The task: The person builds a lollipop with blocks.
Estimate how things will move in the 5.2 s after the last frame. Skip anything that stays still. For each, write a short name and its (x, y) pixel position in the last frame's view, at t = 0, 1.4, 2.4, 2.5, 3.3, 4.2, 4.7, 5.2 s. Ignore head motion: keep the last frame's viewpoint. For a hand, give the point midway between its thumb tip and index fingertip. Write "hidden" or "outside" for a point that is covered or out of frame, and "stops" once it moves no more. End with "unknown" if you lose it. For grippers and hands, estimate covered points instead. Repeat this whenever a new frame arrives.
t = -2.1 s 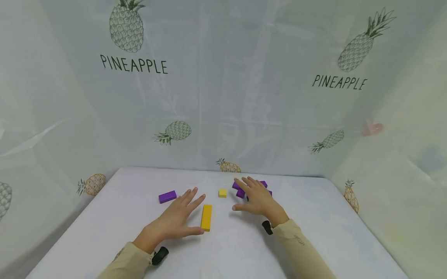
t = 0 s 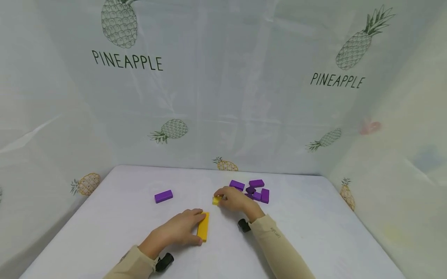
long yellow block: (203, 227) (209, 236) stops
small yellow cube: (217, 201) (211, 214) (210, 217) stops
left hand: (205, 232) (209, 244) unknown
right hand: (217, 202) (212, 217) (211, 220) (211, 220) (211, 221) (217, 210) (235, 188) (237, 186)

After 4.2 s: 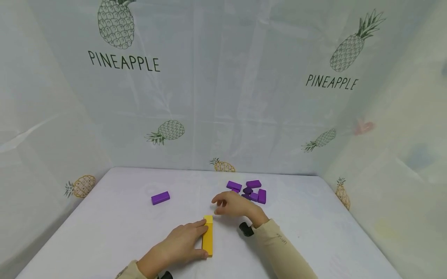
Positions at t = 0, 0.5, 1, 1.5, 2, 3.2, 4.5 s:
purple rectangular block: (234, 186) (234, 186) (232, 185) (228, 185) (220, 188) (211, 204) (208, 212)
right hand: (214, 211) (232, 189) (234, 186) (229, 187) (220, 192) (212, 206) (209, 214)

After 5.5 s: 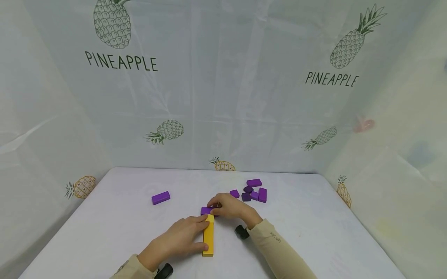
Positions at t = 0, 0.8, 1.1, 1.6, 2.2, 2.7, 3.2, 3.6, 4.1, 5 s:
small purple cube: (235, 194) (235, 194) (235, 194) (233, 192) (232, 194) (217, 196) (208, 201) (205, 203) stops
right hand: (208, 213) (208, 213) (213, 207) (231, 197) (232, 196) (216, 198) (207, 202) (204, 204) (204, 206) (228, 199)

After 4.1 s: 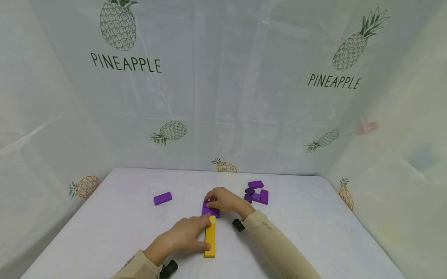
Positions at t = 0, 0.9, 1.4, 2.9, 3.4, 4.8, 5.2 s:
dark purple cube: (248, 198) (247, 198) (247, 198) (245, 200) (242, 200) (215, 205) (215, 205)
right hand: (205, 206) (230, 200) (247, 203) (250, 204) (244, 202) (215, 206) (215, 206)

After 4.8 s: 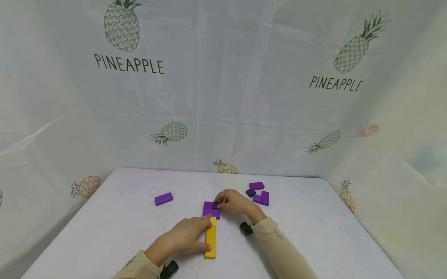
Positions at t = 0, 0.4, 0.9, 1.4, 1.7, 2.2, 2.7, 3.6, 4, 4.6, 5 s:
purple rectangular block: (265, 198) (265, 198) (265, 198) (265, 198) (265, 198) (266, 198) (265, 197) (266, 195) (257, 195) (243, 200) (237, 202)
right hand: (216, 206) (216, 207) (224, 204) (249, 199) (260, 195) (268, 198) (266, 201) (266, 198) (257, 198) (245, 202) (238, 205)

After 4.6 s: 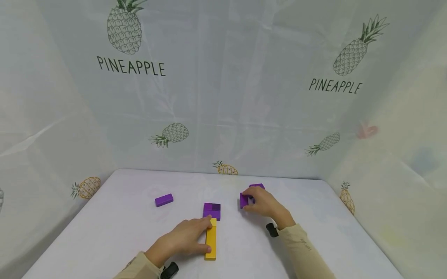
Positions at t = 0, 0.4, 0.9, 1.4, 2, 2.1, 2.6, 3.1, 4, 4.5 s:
purple rectangular block: (244, 201) (238, 203) (231, 203) (227, 204) stops
right hand: (245, 204) (238, 206) (232, 206) (226, 208) stops

